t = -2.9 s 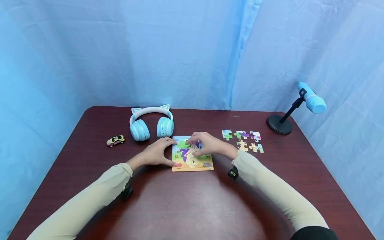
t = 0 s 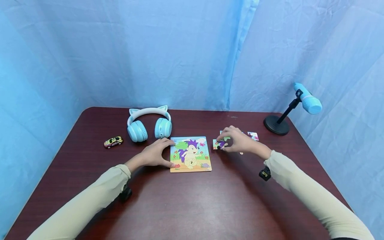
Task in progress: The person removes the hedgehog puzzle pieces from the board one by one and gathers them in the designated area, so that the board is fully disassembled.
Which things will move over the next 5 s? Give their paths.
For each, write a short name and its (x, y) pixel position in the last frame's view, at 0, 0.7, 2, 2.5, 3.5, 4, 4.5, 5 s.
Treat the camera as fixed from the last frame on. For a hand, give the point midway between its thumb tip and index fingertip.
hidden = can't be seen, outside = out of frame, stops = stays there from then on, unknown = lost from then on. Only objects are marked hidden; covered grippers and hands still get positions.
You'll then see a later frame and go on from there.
purple and green puzzle edge piece: (220, 144) (228, 146) hidden (227, 146) stops
right hand: (222, 145) (230, 146) (209, 156) (202, 163) stops

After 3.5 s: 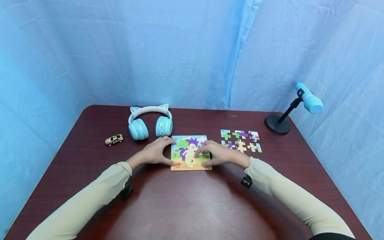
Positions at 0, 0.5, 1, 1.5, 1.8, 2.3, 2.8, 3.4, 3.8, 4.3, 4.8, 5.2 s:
orange and green puzzle corner piece: (203, 161) (203, 160) (203, 160) (203, 160) (205, 158) (228, 153) (254, 156) (259, 159) stops
right hand: (201, 161) (201, 162) (202, 161) (203, 161) (206, 160) (229, 154) (253, 156) (259, 160) (258, 159) (254, 156) (220, 154) (200, 158)

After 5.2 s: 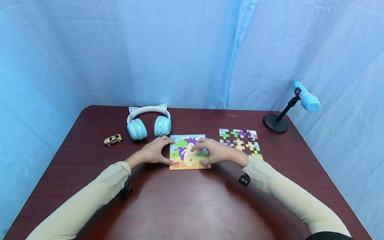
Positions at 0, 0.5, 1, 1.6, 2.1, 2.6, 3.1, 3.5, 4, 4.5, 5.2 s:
cream and orange puzzle edge piece: (190, 162) (190, 162) (190, 161) (190, 161) (190, 161) (190, 161) (192, 160) (203, 157) (225, 155) (239, 156) (243, 157)
right hand: (199, 157) (190, 161) (190, 162) (189, 162) (190, 162) (191, 162) (193, 161) (205, 158) (226, 156) (240, 157) (244, 158)

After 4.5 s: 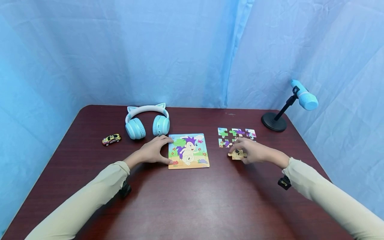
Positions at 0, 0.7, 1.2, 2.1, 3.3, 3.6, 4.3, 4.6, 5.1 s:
orange puzzle corner piece with red patch: (177, 161) (177, 161) (177, 161) (177, 161) (177, 160) (177, 160) (180, 158) (191, 154) (216, 152)
right hand: (238, 156) (242, 157) (242, 156) (231, 154) (181, 159) (181, 159) (185, 158) (195, 155) (219, 153)

